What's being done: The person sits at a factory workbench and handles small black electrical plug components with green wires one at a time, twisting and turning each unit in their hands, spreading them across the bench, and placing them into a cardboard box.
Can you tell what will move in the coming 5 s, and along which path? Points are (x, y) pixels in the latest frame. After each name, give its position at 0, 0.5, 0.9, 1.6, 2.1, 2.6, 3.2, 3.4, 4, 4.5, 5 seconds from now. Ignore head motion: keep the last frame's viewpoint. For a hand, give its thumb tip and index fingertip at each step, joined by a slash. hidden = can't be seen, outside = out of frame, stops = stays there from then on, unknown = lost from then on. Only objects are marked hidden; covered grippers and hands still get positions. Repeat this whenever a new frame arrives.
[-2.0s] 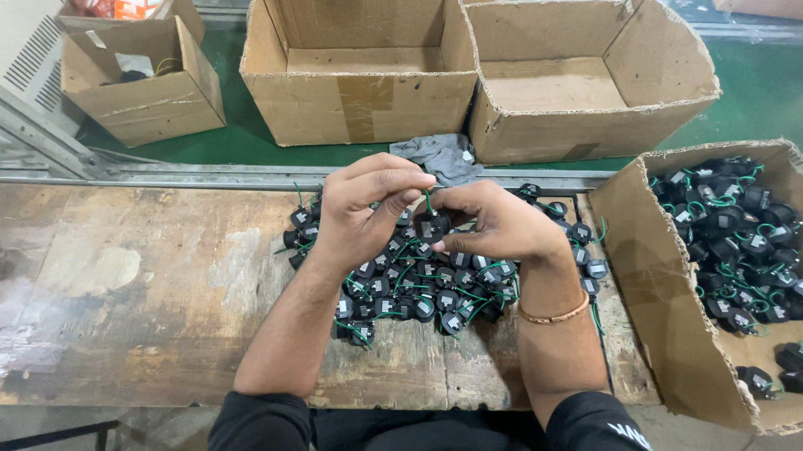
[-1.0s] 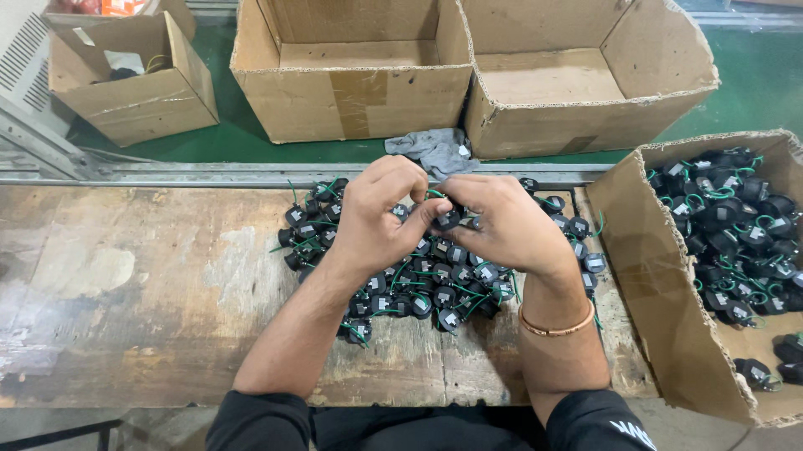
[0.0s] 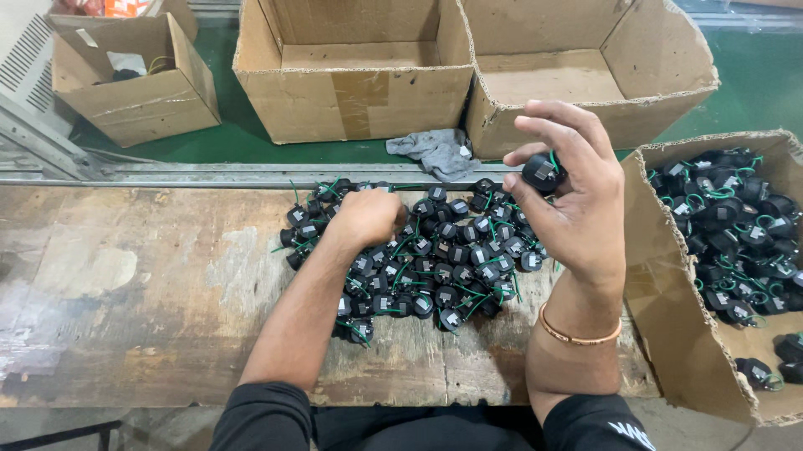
black plug with green wire: (542, 173) (505, 186) (460, 204) (460, 200) (487, 194) (505, 182) hidden hidden hidden hidden hidden
black plug with green wire: hidden (395, 203) (417, 197) (426, 195) (448, 190) (471, 173) (438, 183) hidden hidden hidden hidden
black plug with green wire: hidden hidden hidden hidden hidden hidden (397, 204) (402, 218) (434, 201) (457, 207) (503, 194)
left hand: (387, 237)/(394, 226) (378, 200)/(388, 189) (405, 184)/(404, 179) (423, 194)/(413, 181) (395, 172)/(387, 154) (366, 198)/(369, 194) (392, 179)/(393, 168) (411, 171)/(409, 160) (425, 195)/(415, 181) (391, 154)/(390, 147) (383, 202)/(391, 193)
right hand: (508, 174)/(518, 123) (470, 206)/(464, 154) (428, 244)/(421, 180) (429, 219)/(429, 177) (445, 212)/(448, 171) (456, 198)/(471, 150) (428, 199)/(408, 153) (403, 247)/(386, 197) (415, 230)/(416, 196) (430, 234)/(441, 204) (459, 215)/(485, 190)

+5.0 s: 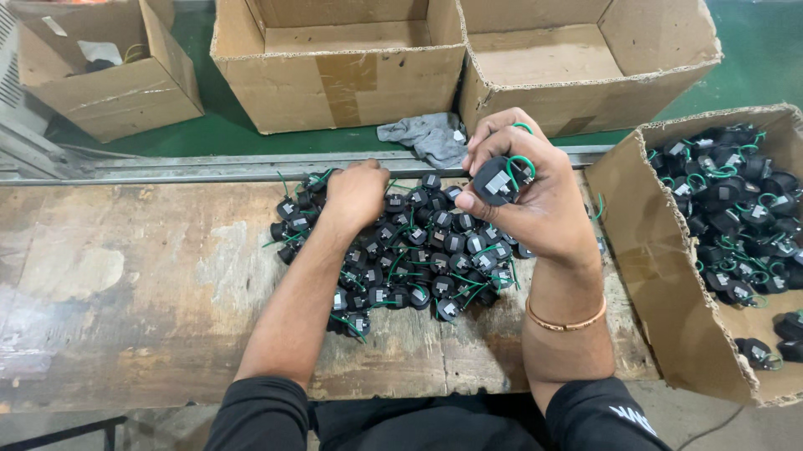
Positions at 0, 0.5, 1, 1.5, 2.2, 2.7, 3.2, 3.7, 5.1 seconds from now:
black plug with green wire: (498, 182) (501, 180) (504, 175) (447, 201) (455, 197) (463, 198) (468, 204) (488, 201) hidden
black plug with green wire: hidden hidden (372, 154) (417, 196) (420, 187) (425, 195) (427, 199) (442, 198) hidden
left hand: (376, 191)/(384, 181) (385, 204)/(384, 198) (371, 140)/(373, 131) (411, 170)/(404, 165) (417, 173)/(397, 167) (418, 176)/(414, 170) (420, 183)/(415, 169) (389, 171)/(382, 148) (431, 178)/(426, 155)
right hand: (453, 205)/(480, 178) (451, 201)/(480, 177) (448, 192)/(468, 166) (405, 231)/(405, 190) (414, 215)/(417, 164) (424, 220)/(427, 172) (423, 225)/(426, 173) (430, 232)/(430, 178) (769, 99)/(755, 94)

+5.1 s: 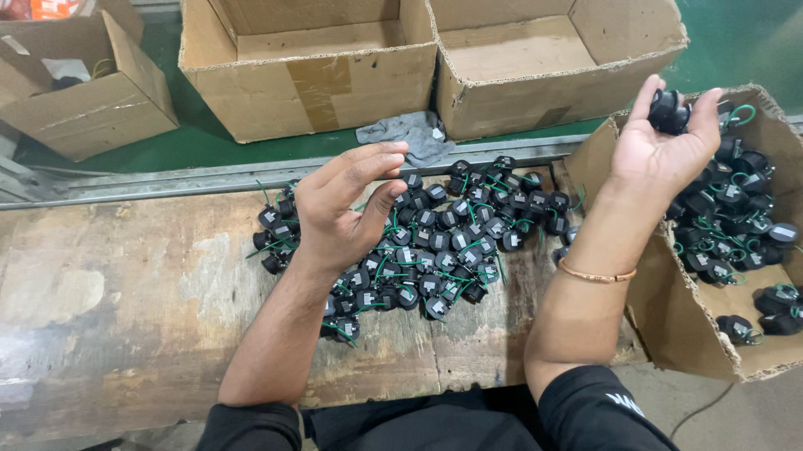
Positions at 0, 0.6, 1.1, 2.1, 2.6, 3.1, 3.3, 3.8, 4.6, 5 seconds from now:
black plug with green wire: hidden hidden hidden hidden (399, 213) (416, 195) (410, 211) (495, 157) hidden hidden
left hand: (406, 179)/(399, 156) (409, 180)/(402, 156) (404, 173)/(397, 151) (401, 231)/(416, 232) (386, 179)/(383, 173) (406, 195)/(392, 181) (414, 195)/(385, 183) (397, 238)/(399, 233) (373, 179)/(362, 167) (377, 174)/(390, 162)
right hand: (734, 81)/(720, 77) (740, 103)/(760, 107) (770, 120)/outside (547, 132)/(595, 80) (403, 255)/(375, 193) (402, 224)/(407, 189) (403, 235)/(408, 198) (464, 172)/(466, 114) (410, 253)/(384, 200) (409, 234)/(396, 173)

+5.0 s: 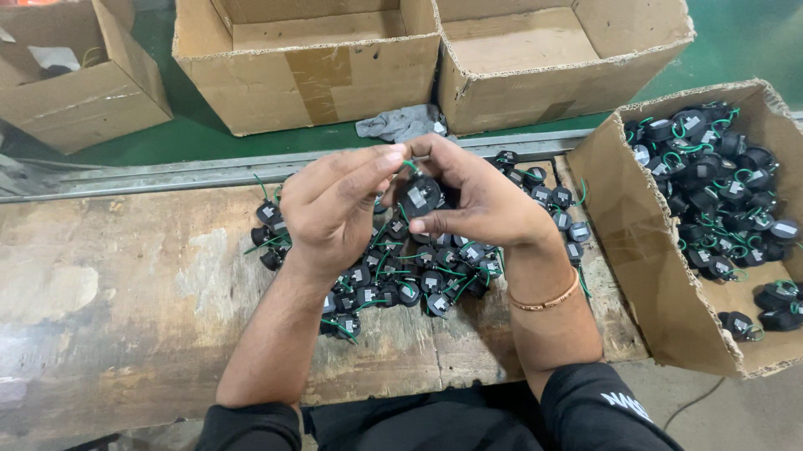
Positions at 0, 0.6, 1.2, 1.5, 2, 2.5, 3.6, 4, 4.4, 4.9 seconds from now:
black plug with green wire: (420, 195) (409, 206) (483, 152) hidden hidden hidden hidden hidden hidden hidden
black plug with green wire: hidden hidden (373, 203) (391, 208) (401, 187) (456, 195) hidden hidden hidden hidden
left hand: (382, 170)/(396, 156) (410, 194)/(385, 181) (368, 204)/(376, 199) (390, 176)/(388, 166) (388, 187)/(378, 169) (394, 211)/(365, 190) (392, 175)/(377, 163) (392, 229)/(391, 214) (366, 234)/(378, 208) (370, 209)/(374, 199)
right hand: (414, 230)/(400, 168) (401, 233)/(406, 114) (443, 165)/(434, 130) (400, 247)/(385, 180) (395, 218)/(396, 175) (429, 225)/(446, 186) (782, 95)/(793, 84) (650, 205)/(655, 181) (428, 216)/(423, 201) (418, 245)/(415, 187)

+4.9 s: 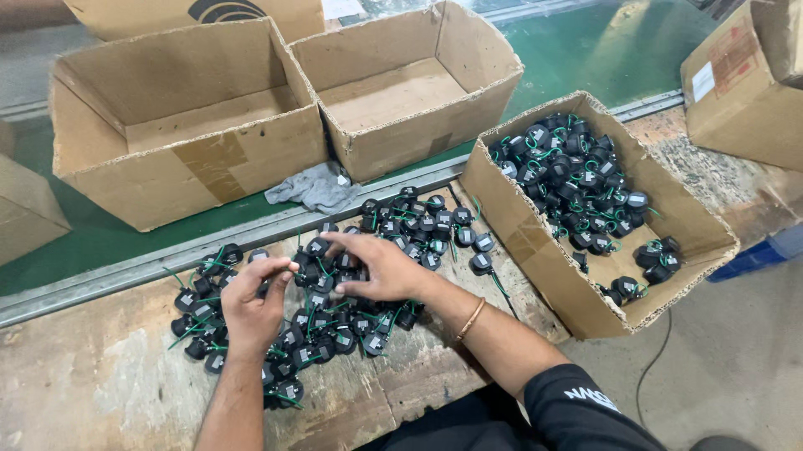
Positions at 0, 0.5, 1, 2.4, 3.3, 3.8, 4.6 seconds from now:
black plug with green wire: (307, 271) (325, 298) (332, 293) (379, 246) hidden hidden hidden
black plug with green wire: hidden hidden hidden (294, 283) (338, 285) (361, 246) (356, 260)
black plug with green wire: hidden hidden hidden hidden hidden (262, 283) (285, 283)
left hand: (289, 271)/(289, 260) (307, 283)/(306, 279) (332, 298)/(314, 289) (295, 277)/(296, 268) (328, 295)/(316, 286) (274, 272)/(270, 257) (272, 272)/(277, 260)
right hand: (342, 293)/(326, 240) (330, 320)/(318, 288) (342, 307)/(315, 286) (373, 250)/(353, 245) (334, 303)/(328, 275) (348, 265)/(343, 229) (338, 288)/(329, 259)

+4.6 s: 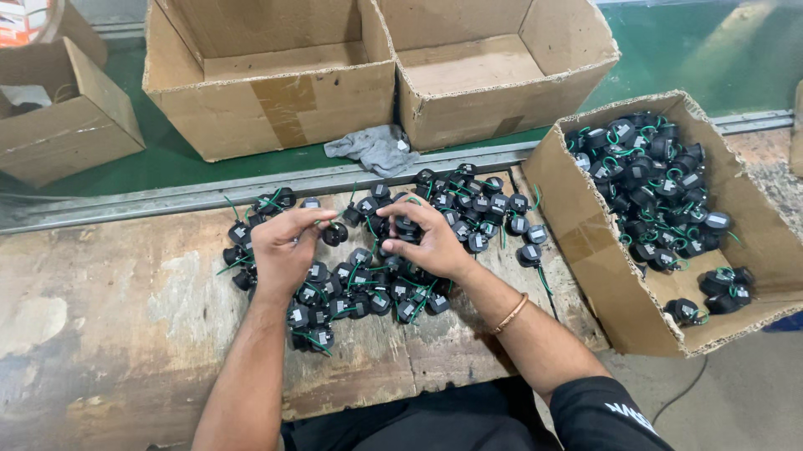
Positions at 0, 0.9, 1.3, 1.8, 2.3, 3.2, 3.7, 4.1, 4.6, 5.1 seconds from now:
black plug with green wire: (334, 233) (376, 264) (441, 217) (442, 221) (402, 264) (417, 249) (448, 200) (410, 248) (420, 238) (425, 230)
black plug with green wire: hidden hidden hidden hidden (374, 262) (388, 246) (433, 184) (379, 242) (390, 229) (400, 220)
black plug with green wire: hidden hidden hidden hidden hidden hidden (360, 247) (373, 267) (386, 258) (395, 248)
left hand: (323, 220)/(331, 209) (377, 258)/(361, 250) (382, 294)/(377, 260) (358, 248)/(358, 243) (358, 240)/(366, 232) (370, 260)/(352, 250) (359, 248)/(354, 240) (362, 244)/(351, 237) (360, 249)/(364, 239) (365, 253)/(365, 238)
right hand: (383, 249)/(379, 219) (376, 287)/(372, 251) (414, 233)/(428, 214) (408, 234)/(425, 222) (377, 286)/(366, 250) (388, 268)/(385, 235) (436, 193)/(423, 173) (391, 266)/(369, 230) (402, 254)/(378, 216) (411, 241)/(386, 213)

